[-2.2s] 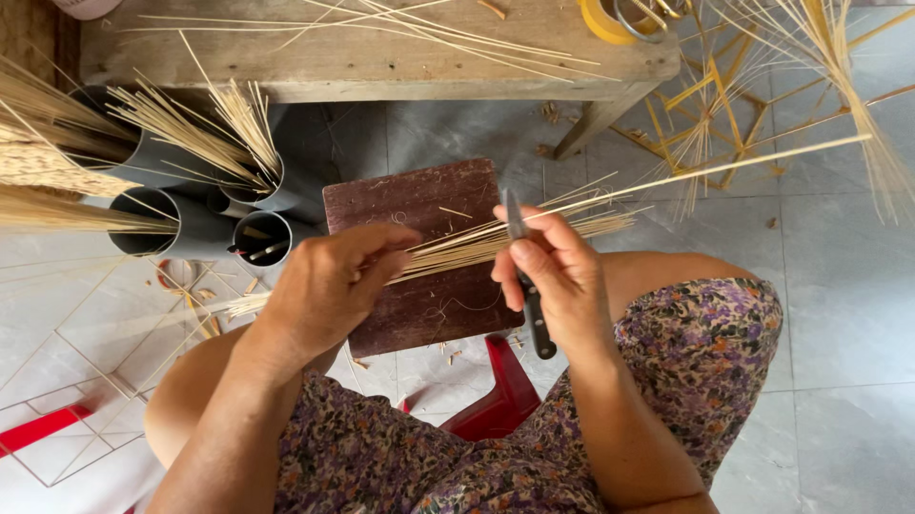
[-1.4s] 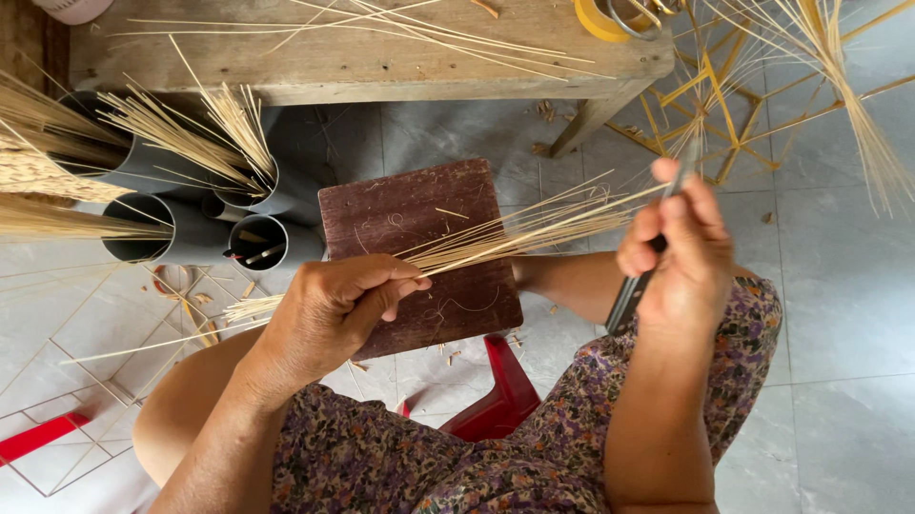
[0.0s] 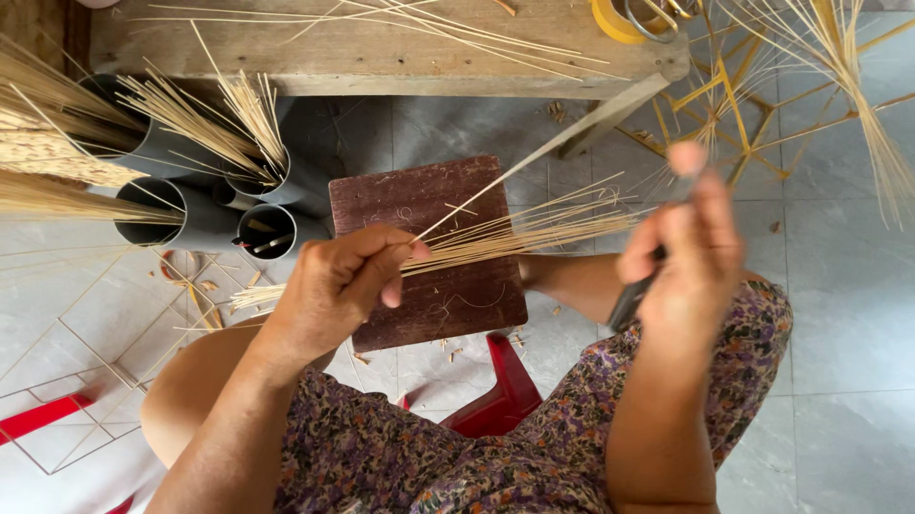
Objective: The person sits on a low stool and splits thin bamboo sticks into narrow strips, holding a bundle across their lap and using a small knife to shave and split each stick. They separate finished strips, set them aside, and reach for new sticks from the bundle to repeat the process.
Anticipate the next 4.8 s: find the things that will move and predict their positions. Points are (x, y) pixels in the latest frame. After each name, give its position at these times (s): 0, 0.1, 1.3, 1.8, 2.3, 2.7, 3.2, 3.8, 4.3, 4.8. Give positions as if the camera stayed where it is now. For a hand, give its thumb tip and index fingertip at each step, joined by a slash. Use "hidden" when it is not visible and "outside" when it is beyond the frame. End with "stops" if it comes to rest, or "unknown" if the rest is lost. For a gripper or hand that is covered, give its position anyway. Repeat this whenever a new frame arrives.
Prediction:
small black-handled knife: (658, 257) (594, 293) (718, 237) (569, 262) (520, 280) (685, 230) (563, 263) (617, 243) (580, 256) (574, 257)
long thin bamboo strip: (429, 231) (444, 234) (468, 228) (529, 217) (544, 212) (530, 216) (539, 211) (545, 217) (537, 216) (537, 219)
left hand: (401, 254)/(420, 255) (415, 258)/(437, 256) (378, 265)/(407, 267) (426, 269)/(442, 263) (436, 273)/(451, 265) (416, 268)/(434, 261) (427, 269)/(440, 248) (428, 275)/(446, 261) (430, 271)/(440, 256) (437, 278)/(448, 272)
right hand: (682, 206)/(686, 159) (600, 238)/(601, 182) (762, 183)/(763, 156) (562, 227)/(552, 190) (514, 252)/(497, 223) (708, 183)/(710, 152) (554, 233)/(544, 193) (627, 201)/(620, 171) (573, 219)/(564, 184) (577, 223)/(563, 197)

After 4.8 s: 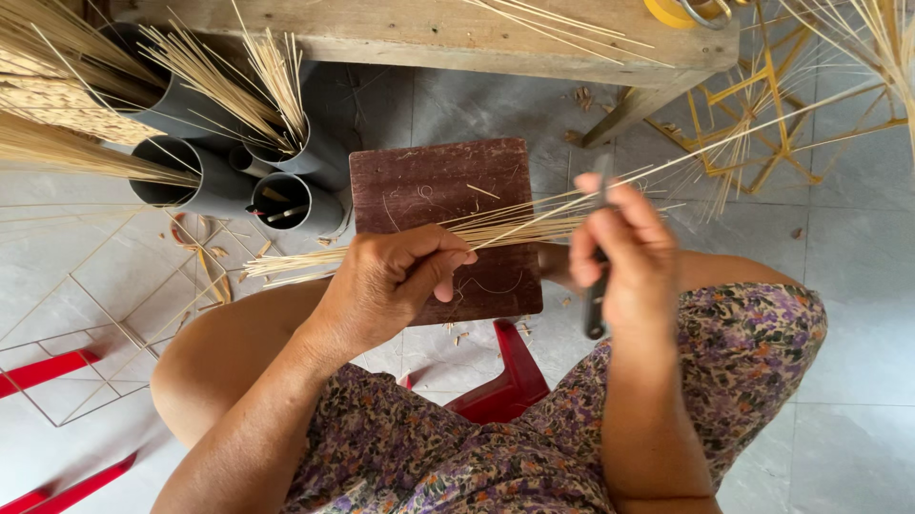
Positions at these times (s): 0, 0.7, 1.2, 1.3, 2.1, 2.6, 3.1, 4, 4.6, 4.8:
small black-handled knife: (599, 248) (588, 254) (605, 246) (634, 237) (565, 258) (632, 237) (531, 277) (596, 243) (532, 274) (537, 273)
long thin bamboo strip: (565, 207) (563, 204) (562, 201) (565, 204) (569, 195) (575, 198) (560, 194) (571, 193) (567, 187) (574, 193)
left hand: (457, 260)/(468, 255) (454, 261)/(460, 251) (450, 261)/(453, 263) (453, 261)/(455, 265) (466, 264)/(455, 238) (442, 247)/(442, 235) (451, 264)/(461, 274) (457, 242)/(459, 227) (466, 238)/(468, 217) (464, 247)/(469, 223)
right hand: (605, 214)/(592, 186) (587, 217)/(578, 181) (607, 205)/(598, 173) (639, 194)/(632, 158) (561, 223)/(549, 192) (648, 193)/(643, 162) (517, 249)/(507, 213) (599, 206)/(594, 172) (521, 249)/(514, 199) (527, 243)/(518, 203)

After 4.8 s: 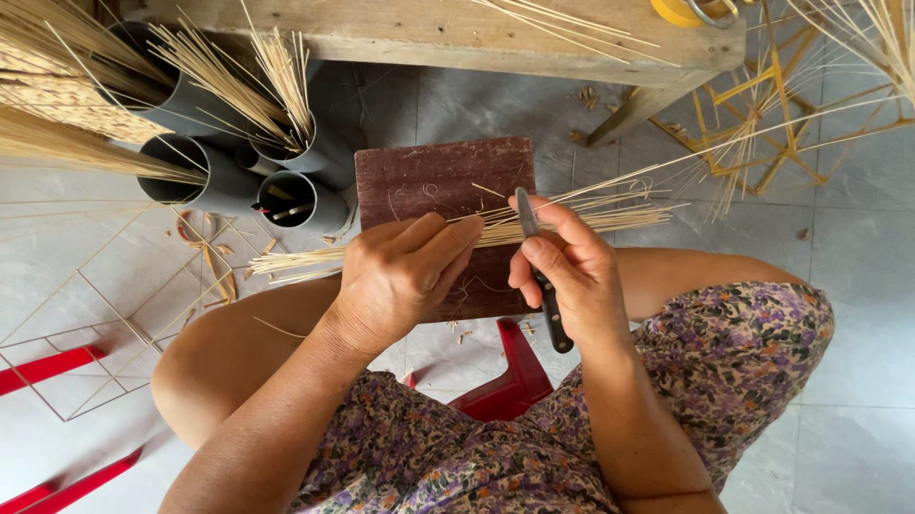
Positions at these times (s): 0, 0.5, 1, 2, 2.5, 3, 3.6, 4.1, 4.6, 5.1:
small black-handled knife: (542, 271) (569, 266) (528, 286) (655, 239) (726, 232) (604, 43) (559, 207) (538, 196) (515, 184) (552, 215)
long thin bamboo strip: (579, 191) (575, 201) (534, 194) (531, 200) (639, 199) outside hidden hidden hidden hidden
long thin bamboo strip: hidden hidden hidden hidden hidden hidden hidden hidden (474, 193) (532, 200)
left hand: (469, 245)/(474, 221) (496, 244)/(499, 229) (479, 239)/(485, 228) (481, 242)/(482, 228) (458, 222)/(453, 218) (491, 242)/(485, 227) (409, 181)/(401, 170) (432, 179)/(427, 173) (443, 209)/(440, 191) (488, 217)/(489, 204)
right hand: (532, 242)/(523, 202) (566, 235)/(555, 192) (519, 259)/(530, 193) (673, 202)/(697, 160) (764, 188)/(747, 186) outside (518, 173)/(516, 164) (477, 194)/(483, 192) (498, 183)/(502, 178) (520, 200)/(523, 192)

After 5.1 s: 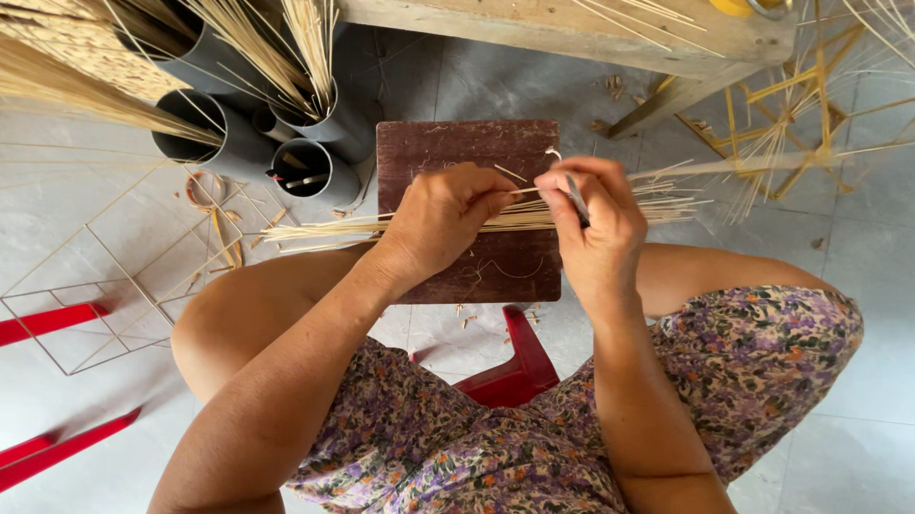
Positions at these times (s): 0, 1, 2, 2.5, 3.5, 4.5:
small black-handled knife: (578, 203) (601, 247) (568, 261) (690, 237) (647, 239) (724, 246)
long thin bamboo strip: (558, 186) (591, 187) (580, 196) (530, 201) (539, 202) (652, 188)
left hand: (510, 200)/(511, 187) (483, 217)/(492, 209) (477, 224)/(484, 215) (450, 217)/(456, 213) (453, 223)/(460, 216) (435, 213)/(434, 203)
right hand: (545, 184)/(549, 176) (609, 202)/(593, 172) (565, 222)/(561, 175) (724, 194)/(733, 158) (666, 195)/(671, 157) (761, 199)/(767, 168)

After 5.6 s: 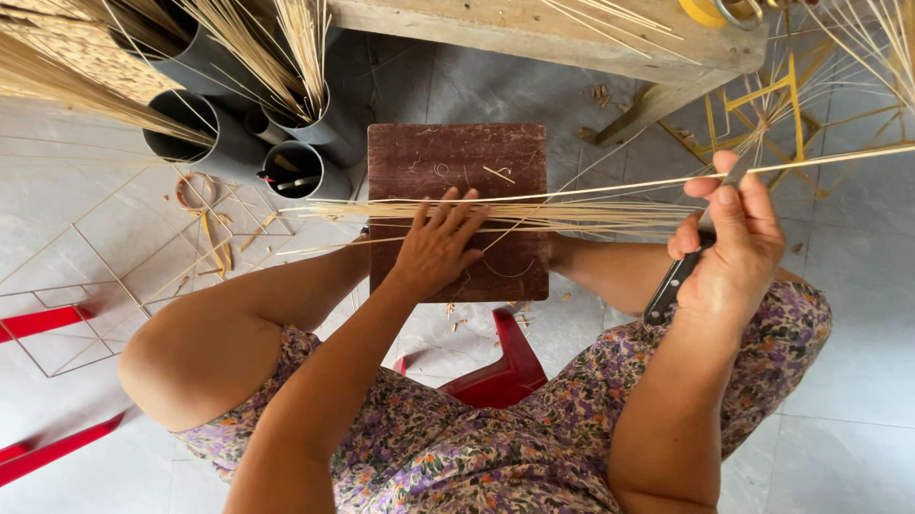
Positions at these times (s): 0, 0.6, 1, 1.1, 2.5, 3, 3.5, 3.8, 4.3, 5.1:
small black-handled knife: (698, 238) (660, 235) (656, 238) (669, 239) (847, 339) (582, 290) (592, 270) (599, 256) (701, 238) (714, 243)
long thin bamboo strip: (629, 187) (631, 182) (619, 185) (625, 182) (899, 89) (453, 114) (535, 192) (537, 214) (478, 193) (460, 228)
left hand: (489, 252)/(496, 198) (520, 247)/(520, 184) (540, 205)/(541, 195) (527, 202)/(527, 193) (493, 227)/(466, 173) (510, 137)/(534, 91) (488, 235)/(512, 231) (467, 257)/(489, 257) (306, 220)/(340, 207) (445, 235)/(459, 232)
right hand: (726, 184)/(729, 158) (681, 184)/(682, 159) (680, 186)/(680, 160) (694, 187)/(695, 160) outside (592, 255)/(578, 219) (578, 230)/(566, 179) (589, 212)/(570, 181) (722, 193)/(712, 158) (744, 199)/(737, 160)

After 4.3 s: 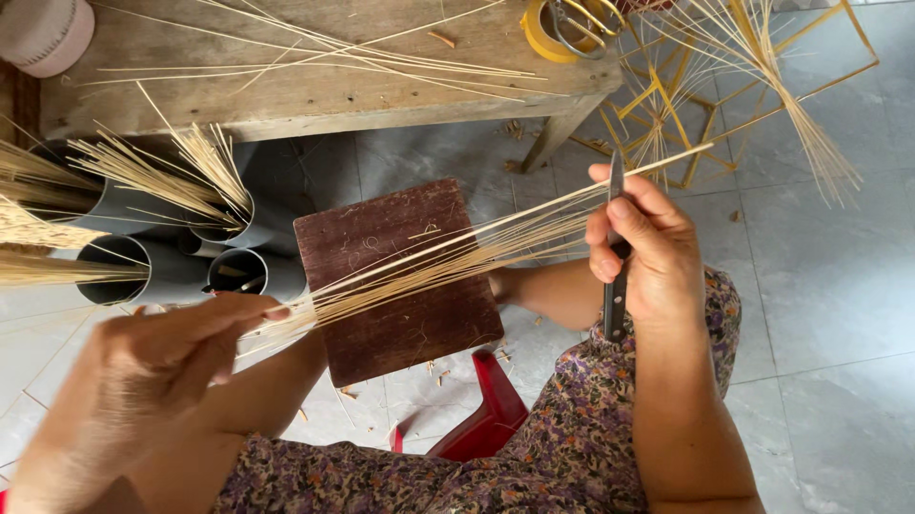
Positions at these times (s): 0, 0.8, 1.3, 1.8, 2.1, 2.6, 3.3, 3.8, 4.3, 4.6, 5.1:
small black-handled knife: (616, 246) (630, 247) (539, 291) (639, 241) (531, 296) (580, 270) (576, 268) (554, 239) (559, 253) (563, 262) (535, 298)
long thin bamboo strip: (400, 261) (395, 296) (410, 291) (380, 281) (423, 280) (400, 293) (405, 289) (451, 238) (421, 225) (449, 238) (443, 288)
left hand: (243, 331)/(274, 309) (382, 307)/(396, 300) (395, 305)/(408, 298) (371, 292)/(383, 287) (394, 300)/(404, 294) (383, 305)/(396, 297) (395, 300)/(404, 295) (466, 239)/(467, 229) (466, 214)/(468, 208) (460, 239)/(460, 233) (426, 305)/(436, 293)
right hand: (619, 203)/(603, 173) (640, 202)/(624, 169) (526, 254)/(502, 224) (643, 202)/(629, 160) (525, 261)/(503, 219) (583, 226)/(566, 191) (578, 228)/(559, 200) (534, 215)/(516, 175) (532, 133)/(542, 96) (544, 214)/(530, 172) (521, 267)/(499, 242)

